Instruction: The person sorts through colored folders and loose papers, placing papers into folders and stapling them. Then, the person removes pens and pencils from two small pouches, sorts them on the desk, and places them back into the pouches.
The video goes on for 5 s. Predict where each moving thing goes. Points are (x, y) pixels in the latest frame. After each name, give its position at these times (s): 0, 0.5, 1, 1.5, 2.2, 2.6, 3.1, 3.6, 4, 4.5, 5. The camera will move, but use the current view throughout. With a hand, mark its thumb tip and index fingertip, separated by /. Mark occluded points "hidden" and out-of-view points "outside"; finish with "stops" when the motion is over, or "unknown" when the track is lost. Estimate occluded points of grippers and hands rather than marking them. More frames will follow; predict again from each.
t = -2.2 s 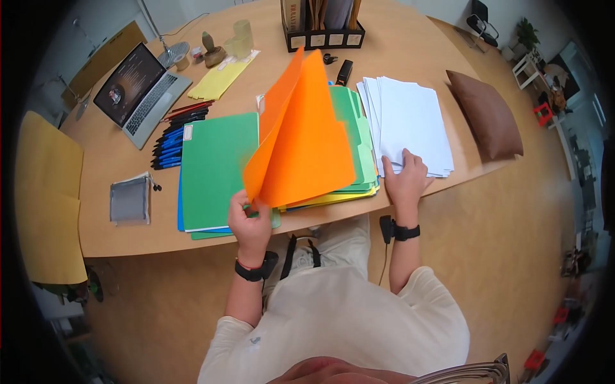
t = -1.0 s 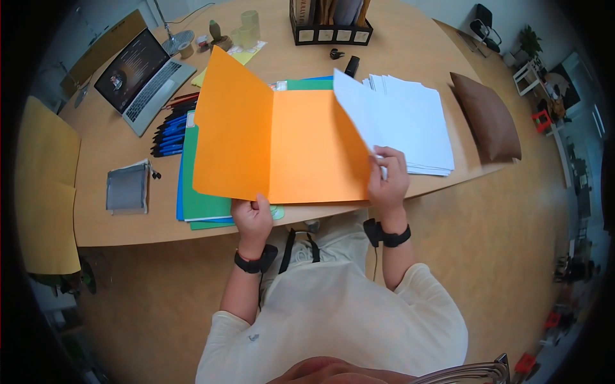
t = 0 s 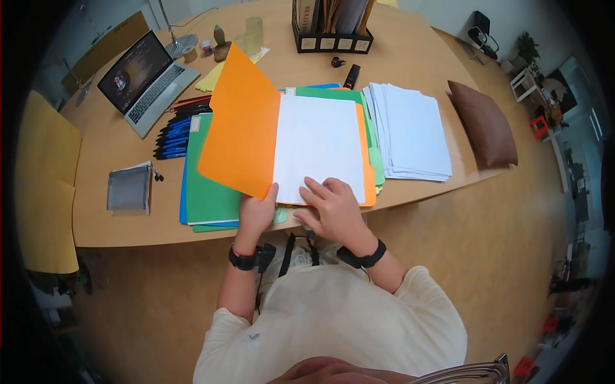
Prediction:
orange folder: (261, 139) (261, 139) (260, 137) (267, 140) (274, 130) (275, 135) (281, 129) (308, 133) (306, 142) (296, 152) (296, 152)
white paper sheets: (319, 147) (314, 150) (313, 149) (312, 149) (311, 161) (310, 160) (312, 150) (329, 190) hidden hidden hidden
black stapler: (352, 76) (351, 77) (351, 77) (321, 61) (295, 73) (297, 73) (359, 80) (354, 71) stops
left hand: (274, 186)/(272, 187) (266, 183)/(270, 190) (264, 186)/(269, 192) (265, 187)/(269, 192) (265, 187)/(268, 189) (265, 185)/(269, 187) (260, 192)/(258, 164) (279, 193)/(266, 165) (293, 202)/(280, 178) stops
right hand: (302, 212)/(304, 192) (355, 68)/(363, 74) (347, 66)/(355, 73) (319, 46)/(317, 53) (288, 53)/(291, 66) (292, 56)/(291, 64) (354, 70)/(359, 72) (354, 55)/(361, 59) (304, 46)/(310, 47) (249, 67)/(254, 63) (235, 76)/(248, 70)

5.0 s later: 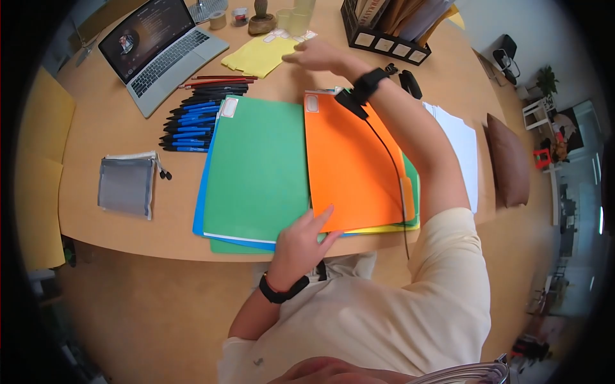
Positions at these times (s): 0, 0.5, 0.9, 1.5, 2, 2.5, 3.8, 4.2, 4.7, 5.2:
orange folder: (354, 168) (354, 168) (334, 156) (255, 172) (263, 173) (265, 178) (249, 241) stops
green folder: (406, 132) (406, 132) (406, 132) (406, 132) (406, 132) (406, 132) (379, 162) (379, 158) (375, 162) (328, 157)
left hand: (340, 233)/(330, 208) (330, 225)/(330, 211) (289, 213)/(296, 203) (207, 220)/(202, 213) (231, 223)/(202, 204) (233, 229)/(206, 215) (371, 226)/(368, 213) (362, 222)/(360, 216) (356, 226)/(355, 221) (325, 215)/(321, 207)
right hand: (282, 61)/(296, 56) (303, 136)/(312, 111) (375, 187)/(387, 159) (396, 215)/(406, 195) (383, 233)/(398, 212) (322, 264)/(335, 242) (429, 208)/(427, 205) (434, 206)/(433, 200) (424, 208)/(426, 202) (420, 215)/(422, 206)

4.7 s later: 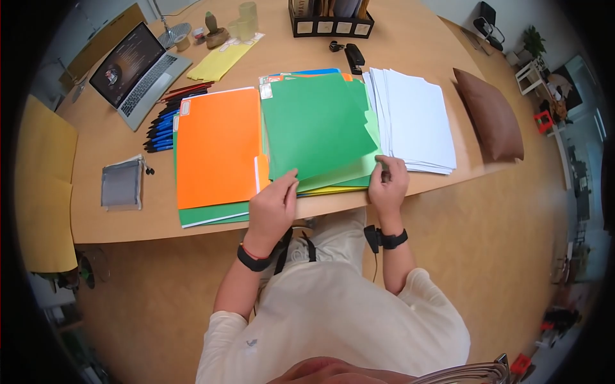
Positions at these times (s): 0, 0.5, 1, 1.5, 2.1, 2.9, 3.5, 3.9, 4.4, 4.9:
black stapler: (355, 58) (355, 58) (355, 58) (355, 58) (355, 58) (355, 58) (355, 58) (351, 57) (333, 42) (287, 44)
green folder: (319, 130) (273, 133) (261, 136) (261, 137) (258, 135) (246, 139) (248, 140) (242, 132) (247, 135) (253, 135)
white paper sheets: (418, 119) (418, 119) (419, 118) (411, 116) (377, 106) (307, 138) (304, 141) (300, 137) (303, 137) (305, 144)
left hand: (292, 186)/(292, 181) (263, 179)/(260, 172) (253, 182)/(252, 176) (253, 184)/(253, 178) (252, 186)/(250, 177) (267, 186)/(259, 177) (260, 182)/(257, 176) (255, 180)/(255, 180) (256, 186)/(256, 186) (258, 186)/(258, 185)
right hand: (378, 166)/(378, 159) (376, 174)/(375, 164) (403, 163)/(406, 154) (411, 159)/(413, 160) (383, 156)/(384, 150) (285, 203)/(284, 190) (333, 88)/(334, 81) (350, 57)/(355, 58) (327, 26)/(330, 32) (280, 37)/(283, 43)

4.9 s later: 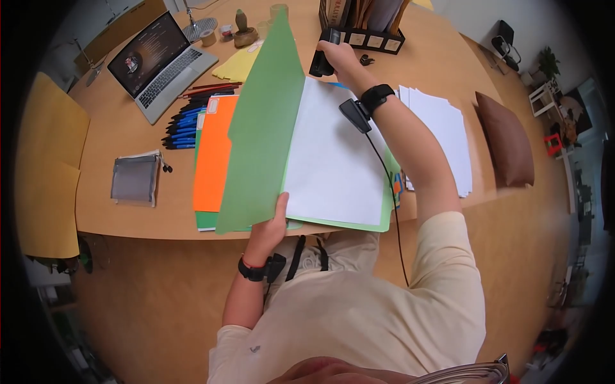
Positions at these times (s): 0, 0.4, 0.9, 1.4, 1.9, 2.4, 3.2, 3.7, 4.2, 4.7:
black stapler: (324, 55) (314, 63) (313, 66) (334, 70) (386, 79) (381, 74) stops
green folder: (283, 144) (286, 145) (282, 147) (285, 143) (321, 136) (334, 153) (323, 157) (323, 157) (323, 157) (311, 145)
white paper sheets: (334, 158) (334, 166) (335, 170) (334, 153) (361, 191) (380, 189) hidden hidden hidden hidden
left hand: (285, 196)/(284, 195) (286, 197)/(284, 196) (286, 198)/(284, 195) (284, 197)/(281, 184) (290, 199)/(275, 171) (311, 216)/(296, 183) (311, 218)/(295, 185) (311, 217)/(295, 184) (314, 217)/(296, 186) (283, 201)/(274, 185)
right hand: (317, 46)/(318, 52) (304, 48)/(308, 62) (303, 46)/(309, 65) (327, 58)/(328, 65) (384, 70)/(391, 77) (384, 60)/(392, 66) (273, 58)/(278, 58) (266, 55)/(274, 51) (287, 138)/(284, 108) (349, 154)/(358, 125)

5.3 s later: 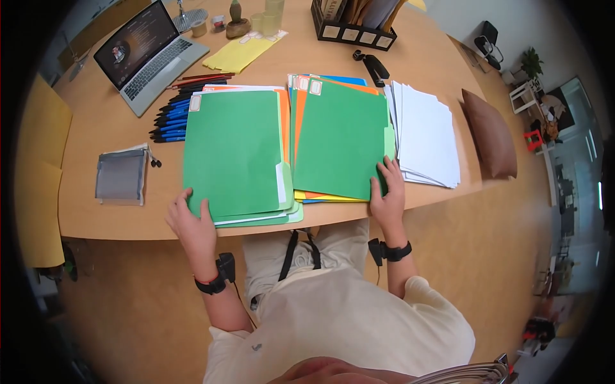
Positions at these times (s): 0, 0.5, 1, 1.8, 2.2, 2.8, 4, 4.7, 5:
green folder: (235, 154) (251, 151) stops
green folder: (341, 139) (341, 139) (347, 142) (349, 143) (352, 143) (347, 146) (345, 144) (301, 149) (299, 149)
left hand: (200, 201)/(187, 191) (323, 200)/(315, 178) (321, 198)/(312, 186) (317, 198)/(314, 189) (319, 197)/(320, 193) (318, 203)/(320, 200) (309, 198)/(309, 183) (285, 194)/(286, 187) (282, 195)/(284, 187)
right hand: (375, 179)/(378, 165) (377, 180)/(379, 169) (395, 178)/(393, 164) (401, 180)/(395, 166) (410, 183)/(403, 163) (402, 184)/(397, 175) (394, 188)/(405, 172) (411, 167)/(410, 162) (418, 165)/(414, 161)

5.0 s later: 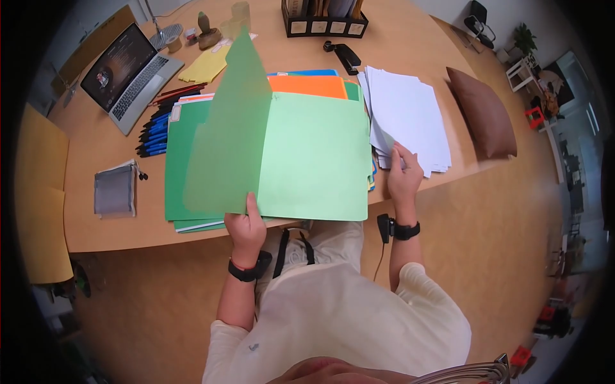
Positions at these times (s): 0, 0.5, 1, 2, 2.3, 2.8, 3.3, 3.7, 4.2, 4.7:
black stapler: (347, 58) (347, 58) (347, 58) (347, 58) (347, 58) (346, 60) (348, 50) (294, 52) (272, 58) (269, 64)
green folder: (264, 149) (265, 152) (258, 145) (291, 135) (248, 144) (242, 144) stops
white paper sheets: (404, 115) (370, 115) (319, 148) (332, 149) (301, 153) (295, 146) (294, 144) (295, 147) (293, 152) (292, 159)
left hand: (249, 196)/(251, 188) (252, 193)/(254, 188) (263, 190)/(263, 186) (258, 193)/(256, 182) (248, 186)/(249, 183) (247, 186)/(251, 191) (251, 195)/(249, 191) (251, 198)/(250, 196) (248, 196)/(249, 200) (250, 201)/(250, 194)
right hand: (396, 151)/(392, 148) (369, 159)/(370, 155) (284, 210)/(282, 198) (306, 217)/(295, 194) (336, 149)/(326, 135) (339, 52)/(349, 52) (342, 35)/(344, 42) (288, 26)/(290, 38) (266, 34)/(272, 48) (259, 40)/(266, 57)

